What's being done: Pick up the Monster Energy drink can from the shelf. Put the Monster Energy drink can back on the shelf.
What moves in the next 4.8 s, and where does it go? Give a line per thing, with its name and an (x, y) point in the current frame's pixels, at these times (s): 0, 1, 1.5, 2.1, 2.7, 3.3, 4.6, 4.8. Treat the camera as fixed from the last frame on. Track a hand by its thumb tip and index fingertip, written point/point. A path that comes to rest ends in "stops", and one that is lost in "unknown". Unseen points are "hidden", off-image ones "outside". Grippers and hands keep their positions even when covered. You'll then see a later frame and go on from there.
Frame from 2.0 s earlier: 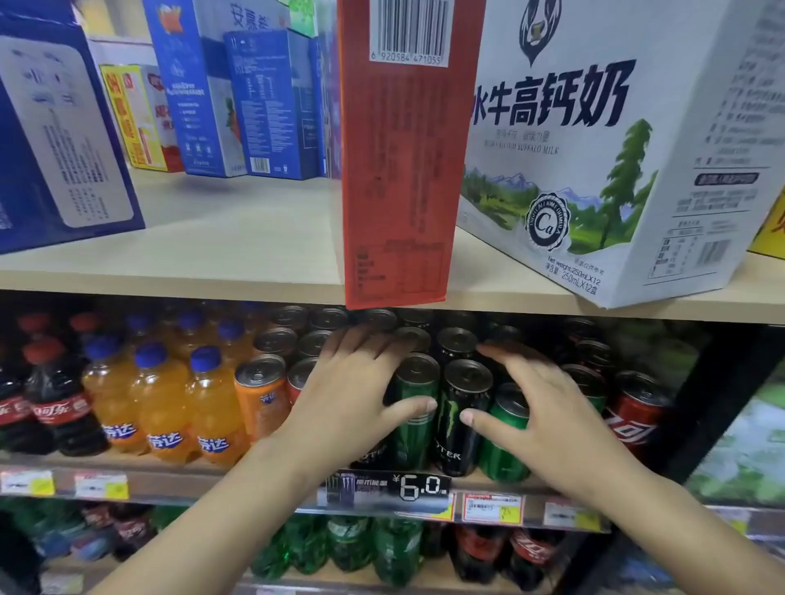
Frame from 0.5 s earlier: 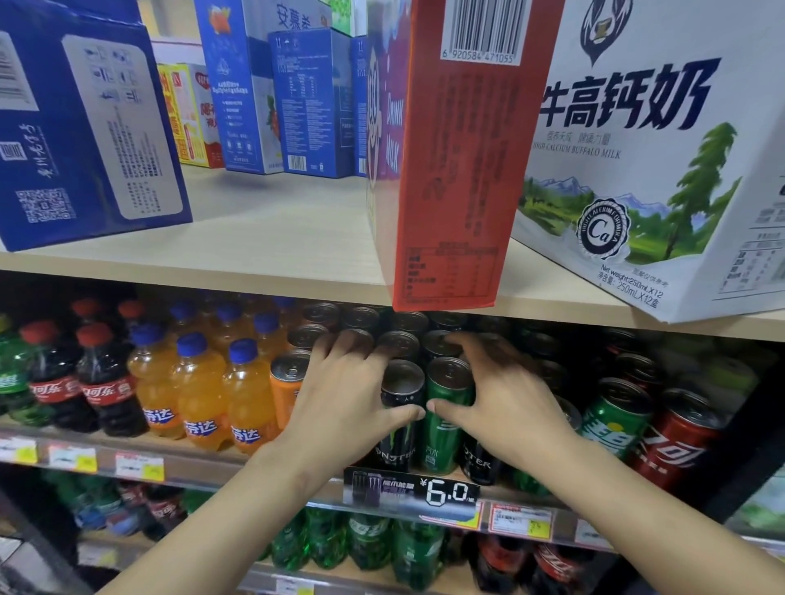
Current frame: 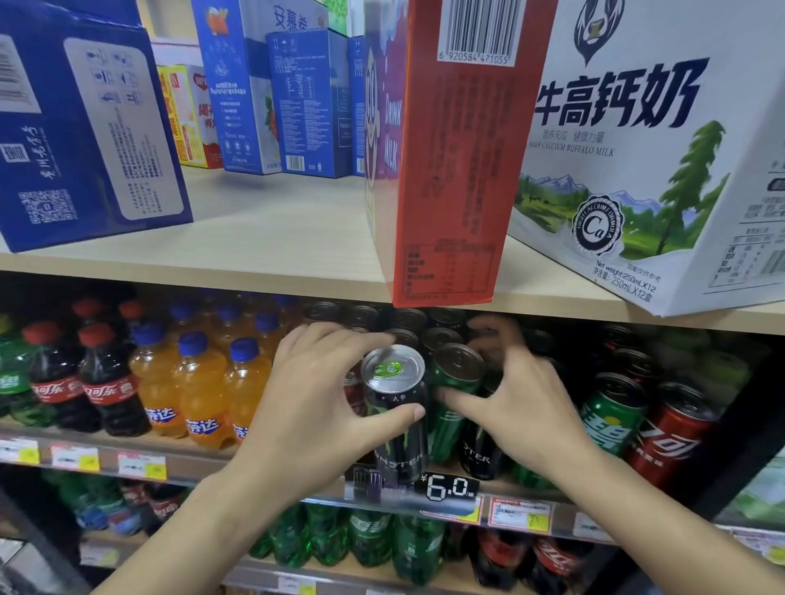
black Monster Energy can: (397, 415) (341, 527) (353, 517) (429, 433) (447, 408) (444, 412) (441, 412) (439, 420)
green Sprite can: (451, 400) (407, 413) (396, 409) (394, 419) stops
left hand: (423, 411)/(398, 347) (361, 542)/(327, 434) (375, 536)/(344, 437) (457, 429)/(441, 363) (476, 394)/(456, 341) (473, 404)/(453, 345) (462, 405)/(441, 366) (405, 363)/(370, 350)
right hand: (434, 395)/(465, 332) (387, 405)/(420, 360) (374, 401)/(406, 372) (558, 348)/(570, 334) (581, 400)/(593, 387) (563, 417)/(569, 407) (561, 437)/(567, 422) (595, 417)/(605, 392)

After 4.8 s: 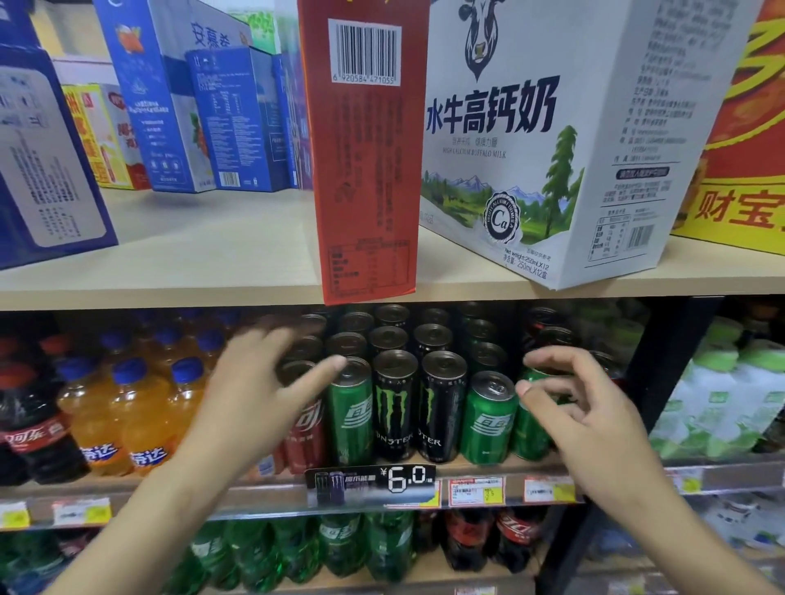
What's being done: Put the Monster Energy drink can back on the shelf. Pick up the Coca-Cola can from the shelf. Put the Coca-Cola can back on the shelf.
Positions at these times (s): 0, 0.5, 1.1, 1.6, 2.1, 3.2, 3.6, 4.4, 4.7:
red Coca-Cola can: (304, 423) (304, 423) (315, 410) (317, 416) (307, 424) (74, 522) (84, 536) (121, 556) (281, 481)
green Sprite can with yellow logo: (535, 417) (535, 417) (542, 402) (543, 410) (573, 423) (287, 411) (293, 411) (302, 414) (295, 412)
left hand: (348, 360)/(315, 353) (308, 413)/(284, 340) (320, 409)/(278, 374) (319, 414)/(289, 382) (306, 422)/(282, 369) (180, 463)/(172, 409) (188, 493)/(181, 437) (224, 515)/(212, 448) (335, 472)/(317, 410)
right hand: (520, 386)/(526, 363) (521, 403)/(532, 313) (527, 404)/(528, 345) (533, 418)/(539, 351) (553, 429)/(573, 374) (260, 420)/(273, 362) (270, 413)/(285, 366) (272, 421)/(299, 349) (392, 386)/(405, 343)

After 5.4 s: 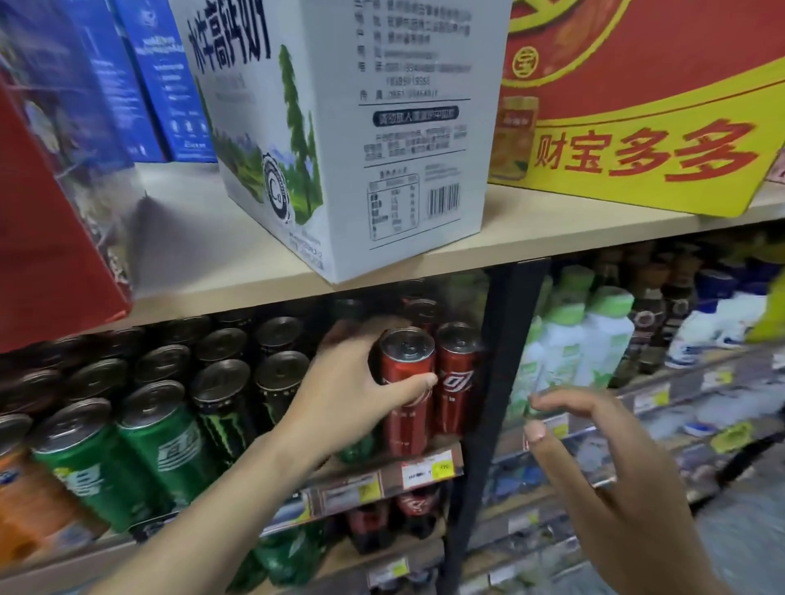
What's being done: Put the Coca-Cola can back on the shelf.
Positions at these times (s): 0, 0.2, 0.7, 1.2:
right hand: (540, 429)/(532, 409) (537, 425)/(530, 407) (531, 425)/(517, 423) (492, 426)/(492, 421)

